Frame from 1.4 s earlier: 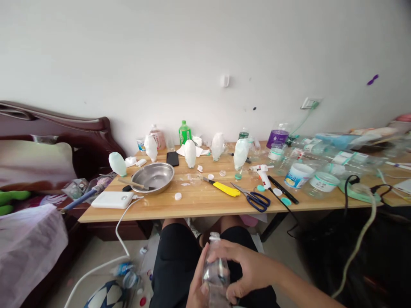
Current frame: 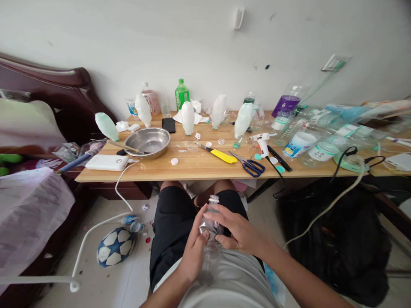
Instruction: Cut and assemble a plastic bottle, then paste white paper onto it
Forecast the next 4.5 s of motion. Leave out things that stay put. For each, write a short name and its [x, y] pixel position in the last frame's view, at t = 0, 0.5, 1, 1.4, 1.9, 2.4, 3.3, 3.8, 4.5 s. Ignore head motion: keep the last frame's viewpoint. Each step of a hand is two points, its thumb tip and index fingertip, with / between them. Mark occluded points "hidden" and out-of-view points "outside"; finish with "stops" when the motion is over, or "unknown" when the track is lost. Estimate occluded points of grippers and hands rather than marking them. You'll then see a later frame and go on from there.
clear plastic bottle top with neck: [213, 212] [213, 211] [216, 212] [215, 213] [211, 211] [213, 213] [208, 210] [205, 213] [200, 211]
left hand: [206, 228]/[205, 207] [203, 227]/[206, 208] [204, 226]/[210, 217] [204, 228]/[203, 208] [199, 224]/[202, 209] [204, 230]/[203, 210] [204, 232]/[203, 207] [195, 228]/[198, 206] [192, 223]/[202, 208]
right hand: [216, 240]/[204, 215] [217, 237]/[206, 216] [221, 233]/[210, 211] [220, 237]/[209, 214] [214, 230]/[204, 209] [216, 235]/[206, 213] [216, 238]/[202, 215] [211, 243]/[197, 222] [210, 239]/[193, 220]

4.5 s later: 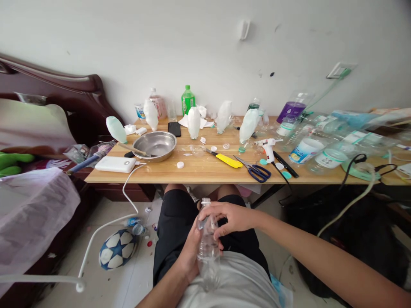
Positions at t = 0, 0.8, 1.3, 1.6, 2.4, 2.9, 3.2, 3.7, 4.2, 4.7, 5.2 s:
clear plastic bottle top with neck: [207, 214] [211, 218] [211, 217] [211, 217] [213, 218] [213, 219] [215, 218] [228, 213] [236, 212] [237, 212] [232, 213]
clear ribbed plastic bottle body: [209, 255] [210, 246] [211, 250] [212, 251] [211, 251] [212, 254] [213, 252] [211, 232] [211, 225] [214, 230] [220, 245]
left hand: [199, 226]/[208, 211] [210, 234]/[202, 212] [210, 234]/[204, 214] [208, 232]/[203, 214] [214, 233]/[205, 213] [205, 228]/[204, 215] [209, 231]/[203, 213] [221, 241]/[216, 214] [222, 238]/[218, 210] [226, 234]/[225, 217] [220, 224]/[228, 218]
right hand: [217, 243]/[200, 223] [216, 243]/[202, 221] [216, 243]/[202, 222] [219, 244]/[201, 222] [220, 240]/[201, 214] [214, 233]/[202, 217] [215, 235]/[204, 221] [229, 198]/[222, 196] [238, 198]/[234, 198] [237, 196]/[233, 201] [229, 190]/[224, 192]

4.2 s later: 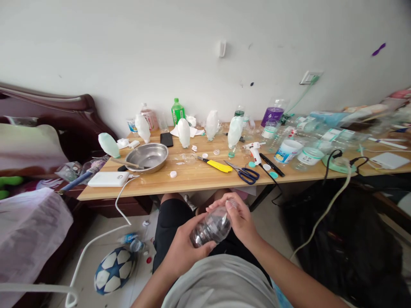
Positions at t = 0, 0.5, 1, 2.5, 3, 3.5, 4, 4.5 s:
clear plastic bottle top with neck: [223, 216] [224, 216] [221, 217] hidden hidden [204, 172] [197, 166] [200, 174]
clear ribbed plastic bottle body: [205, 231] [208, 236] [215, 250] [166, 133] [172, 137] stops
left hand: [214, 242]/[210, 215] [217, 238]/[216, 221] [212, 229]/[221, 223] [171, 127]/[162, 121] [175, 133]/[172, 129] [169, 117]/[165, 113] [202, 169]/[185, 158] [202, 180]/[198, 161]
right hand: [226, 202]/[222, 202] [225, 200]/[222, 205] [219, 195]/[215, 197] unknown

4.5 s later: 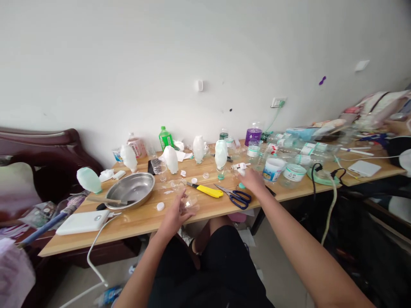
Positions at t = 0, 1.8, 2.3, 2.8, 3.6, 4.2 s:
clear plastic bottle top with neck: [190, 204] [194, 160] [198, 160] [198, 164] stops
clear ribbed plastic bottle body: [161, 172] [161, 172] [161, 172] [170, 186] [187, 212] [190, 205]
white hot glue gun: [241, 169] [232, 204] [237, 206] [242, 209] [227, 232] [210, 215]
left hand: [193, 211]/[187, 190] [198, 160]/[196, 157] [201, 162]/[199, 158] unknown
right hand: [238, 174]/[244, 172] [226, 209]/[224, 214] unknown

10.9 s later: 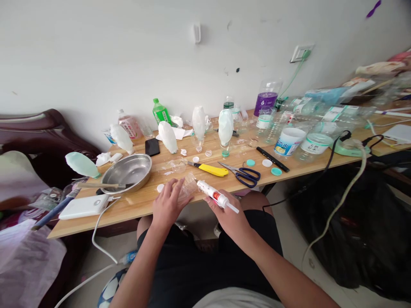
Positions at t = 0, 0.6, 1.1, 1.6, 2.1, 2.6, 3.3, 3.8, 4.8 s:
clear ribbed plastic bottle body: [187, 187] [186, 184] [186, 186] [186, 188] [185, 186] [183, 184] [183, 186] [178, 184] [174, 240]
white hot glue gun: [213, 194] [213, 197] [216, 197] [216, 201] [210, 191] [212, 191] [211, 191] [227, 189] [247, 144]
left hand: [190, 195]/[183, 178] [187, 193]/[180, 177] [189, 196]/[178, 180] [188, 194]/[177, 182] [186, 193]/[179, 180] [186, 194]/[175, 177] [185, 194]/[174, 180] [179, 193]/[168, 180] [166, 229]/[186, 227]
right hand: [207, 197]/[215, 204] [208, 199]/[214, 206] [209, 199]/[217, 208] [211, 204]/[216, 210] [204, 194]/[208, 196] [206, 195]/[212, 200] [206, 194]/[210, 199] [220, 192]/[225, 197] [240, 146]/[243, 144]

